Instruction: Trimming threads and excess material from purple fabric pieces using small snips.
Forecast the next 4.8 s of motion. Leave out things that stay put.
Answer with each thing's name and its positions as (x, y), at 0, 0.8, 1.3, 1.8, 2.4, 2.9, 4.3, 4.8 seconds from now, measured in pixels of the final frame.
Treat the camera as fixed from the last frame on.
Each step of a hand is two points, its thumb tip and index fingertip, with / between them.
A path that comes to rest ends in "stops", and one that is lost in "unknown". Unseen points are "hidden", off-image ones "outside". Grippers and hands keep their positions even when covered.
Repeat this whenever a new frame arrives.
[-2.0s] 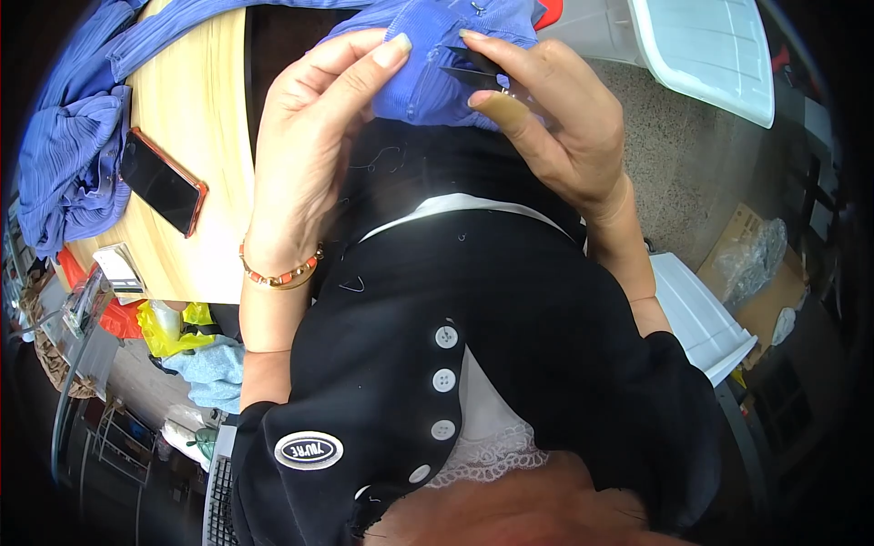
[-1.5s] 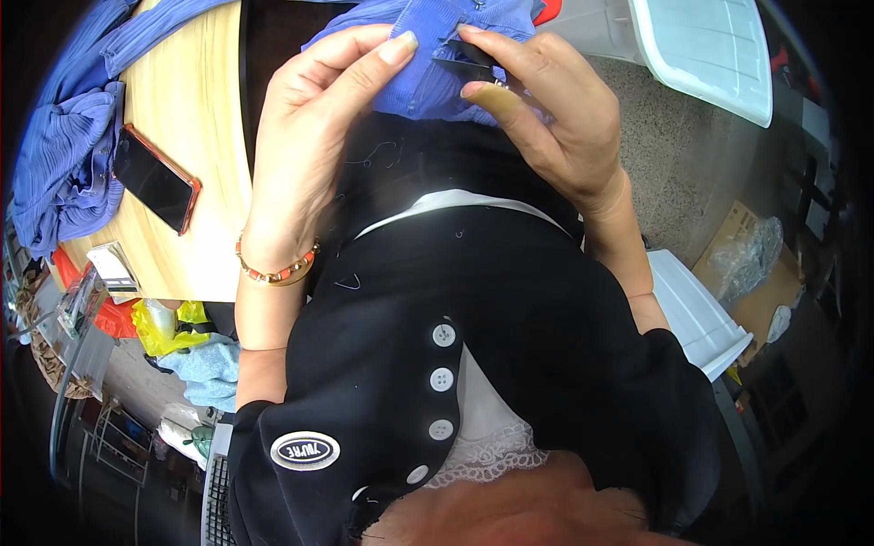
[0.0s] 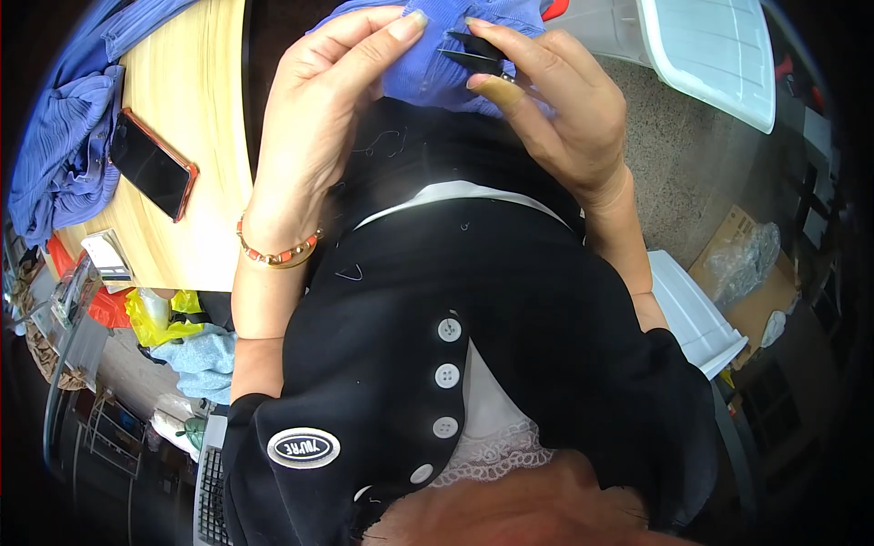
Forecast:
purple ribbed garment: (430, 57) (438, 57) (490, 38) (477, 9) (463, 31) (436, 44) (489, 60) (461, 53)
small black thread snips: (481, 56) (504, 35) outside (623, 3) outside (495, 43) (600, 25) (558, 25)
left hand: (383, 30)/(399, 16) (392, 28)/(406, 9) (434, 28)/(450, 10) outside (405, 9)/(436, 8) (381, 14)/(399, 2) (417, 57)/(440, 42) (379, 17)/(411, 2)
right hand: (471, 92)/(470, 34) (476, 48)/(469, 12) outside (578, 14)/(564, 3) (526, 34)/outside (478, 88)/(481, 15) (550, 20)/(551, 27) (509, 23)/(520, 1)

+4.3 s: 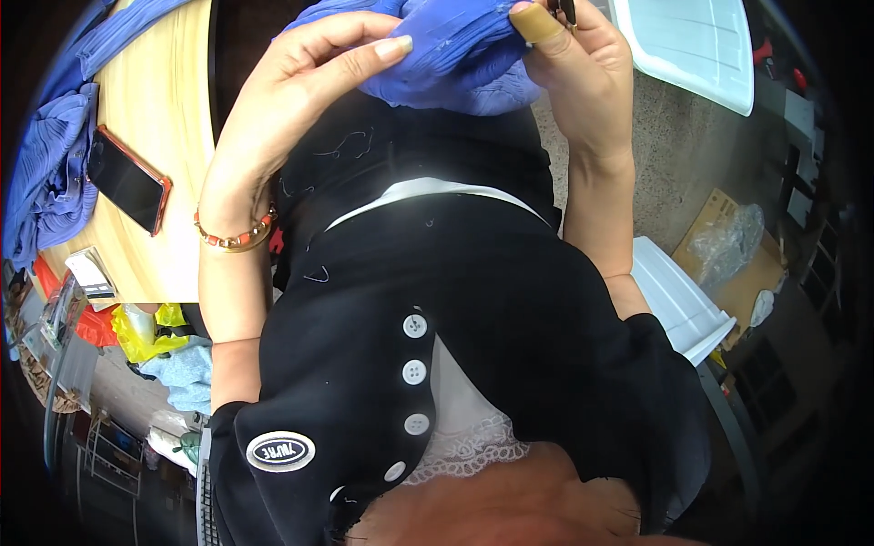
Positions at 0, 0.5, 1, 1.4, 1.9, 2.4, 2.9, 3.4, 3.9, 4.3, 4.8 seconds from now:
purple ribbed garment: (451, 55) (418, 49) (399, 53) (397, 57) (392, 56) (399, 51) (404, 46) (392, 50) (398, 50) (400, 54) (402, 57)
small black thread snips: (563, 12) (519, 16) (437, 41) (435, 44) (436, 37) (436, 31) (442, 28) (432, 48) stops
left hand: (378, 56)/(403, 40) (334, 20)/(368, 2) (343, 25)/(371, 11) (344, 18)/(371, 4) (339, 19)/(367, 1) (353, 17)/(377, 1) (359, 11)/outside (371, 0)/outside (370, 1)/outside (375, 5)/outside (374, 13)/outside
right hand: (510, 11)/(513, 17) (468, 17)/outside (420, 81)/(423, 9) (418, 82)/(424, 11) (421, 78)/(430, 8) (419, 70)/outside (431, 53)/outside (421, 84)/(425, 19) (425, 87)/(436, 26) stops

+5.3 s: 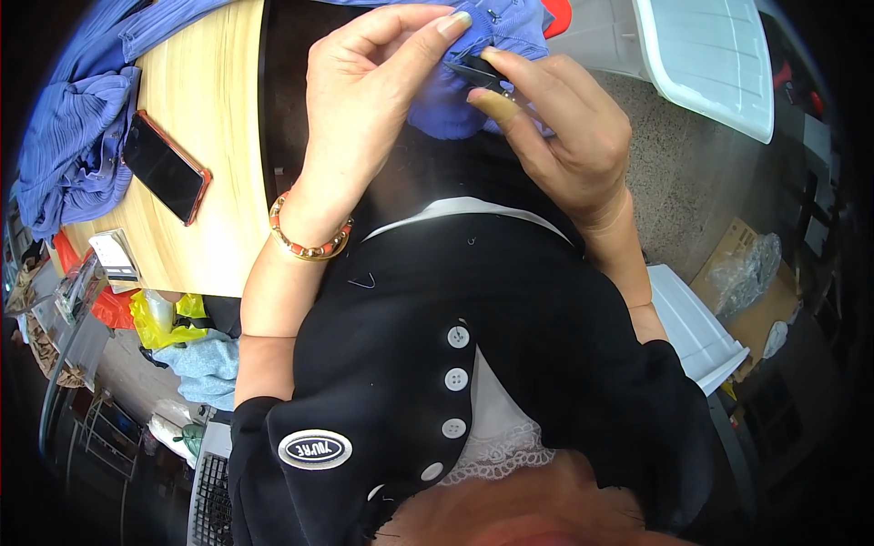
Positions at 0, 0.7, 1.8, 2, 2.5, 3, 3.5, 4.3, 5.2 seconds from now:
purple ribbed garment: (451, 79) (474, 39) hidden hidden (529, 217) (469, 119) (450, 106) (434, 116) (430, 113)
small black thread snips: (481, 74) (538, 42) hidden hidden hidden (614, 81) (554, 49) (502, 112) (515, 113)
left hand: (436, 34)/(440, 12) (474, 44)/(467, 35) unknown
right hand: (476, 106)/(488, 63) (490, 65)/(493, 61) unknown

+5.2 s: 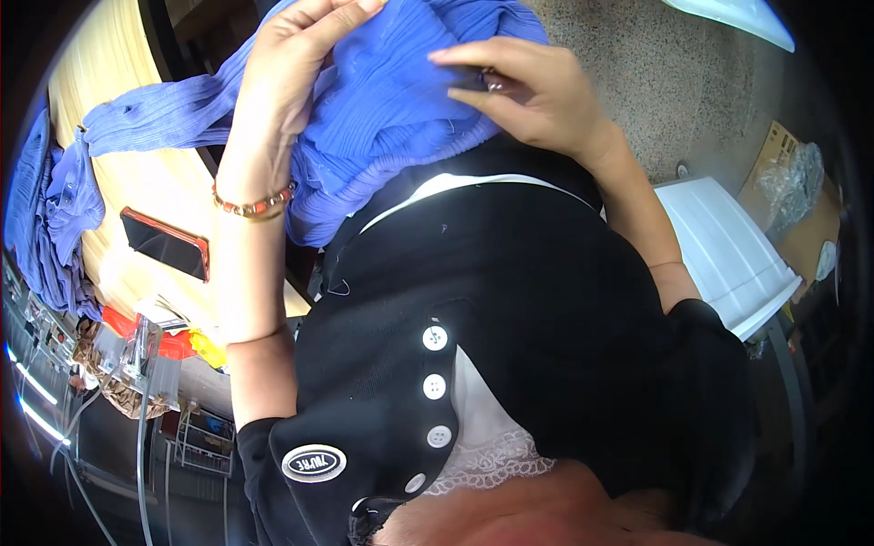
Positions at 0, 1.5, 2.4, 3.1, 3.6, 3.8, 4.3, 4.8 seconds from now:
purple ribbed garment: (389, 102) (393, 104) (407, 97) (410, 96) (402, 106) (405, 111) (392, 111) (382, 129)
small black thread snips: (478, 79) (451, 30) (457, 16) (466, 6) (467, 37) (456, 36) (484, 34) (467, 91)
left hand: (352, 12)/(366, 6) (366, 6)/(376, 13) (349, 26)/(359, 13) (331, 28)/(345, 11) (381, 42)/(375, 10) (383, 65)/(376, 29) (365, 71)/(356, 31) (365, 88)/(385, 58)
right hand: (458, 97)/(436, 65) (439, 47)/outside (438, 43)/outside (448, 27)/outside (430, 56)/(418, 15) (418, 71)/(409, 32) (433, 80)/(424, 44) (439, 95)/(416, 78)

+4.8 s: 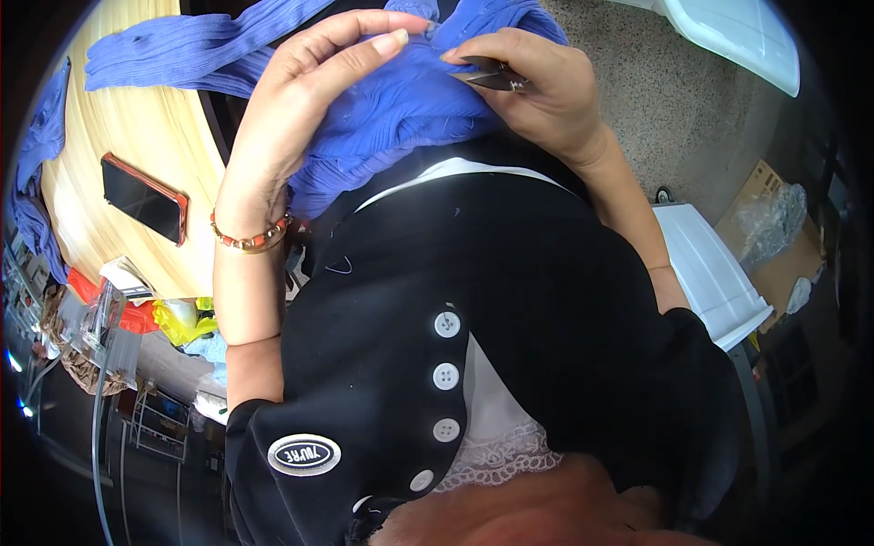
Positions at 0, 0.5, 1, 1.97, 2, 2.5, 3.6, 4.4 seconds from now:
small black thread snips: (494, 76) (505, 99) (526, 68) (452, 39) (454, 38) (447, 44) (545, 10) (459, 33)
left hand: (397, 52)/(421, 30) (419, 82)/(437, 56) (400, 61)/(410, 44) (343, 44)/(365, 36) (342, 45)/(364, 37) (390, 14)/(416, 8) (370, 36)/(393, 17) (354, 22)/(376, 8)
right hand: (464, 76)/(449, 53) (489, 83)/(454, 67) (479, 76)/(466, 54) (464, 71)/(450, 25) (462, 66)/(448, 24) (452, 68)/(444, 31) (482, 19)/(480, 13) (457, 60)/outside

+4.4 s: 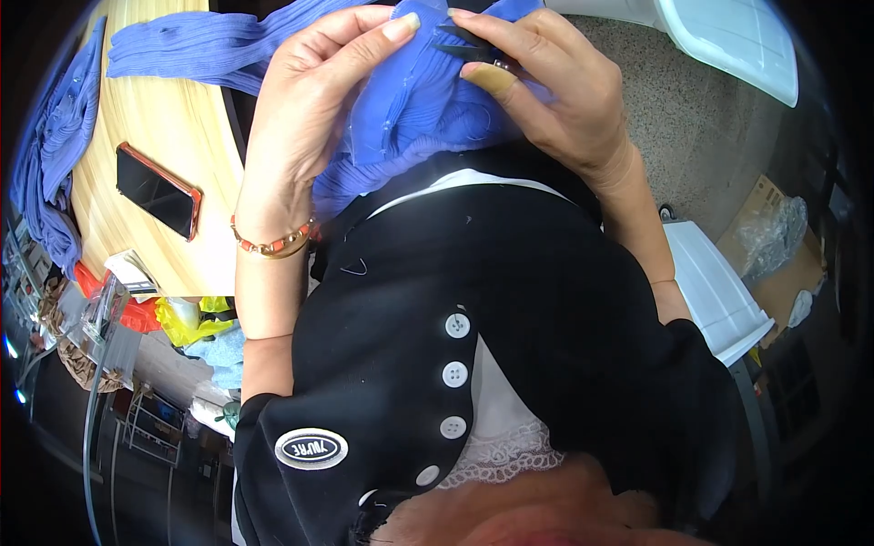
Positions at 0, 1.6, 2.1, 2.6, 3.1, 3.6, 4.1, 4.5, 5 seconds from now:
purple ribbed garment: (417, 93) (412, 97) (413, 97) (412, 97) (411, 97) (413, 95) (406, 100) (394, 109) (393, 115)
small black thread snips: (472, 46) (470, 47) (470, 44) (471, 43) (466, 46) (467, 43) (465, 59) (465, 65) (468, 66)
right hand: (470, 71)/(465, 5) (467, 70)/(461, 7) (469, 68)/(467, 4) (468, 66)/(466, 3) (462, 68)/(459, 3) (462, 61)/(459, 9) (464, 87)/(453, 16) (469, 99)/(451, 40) (474, 101)/(454, 43)

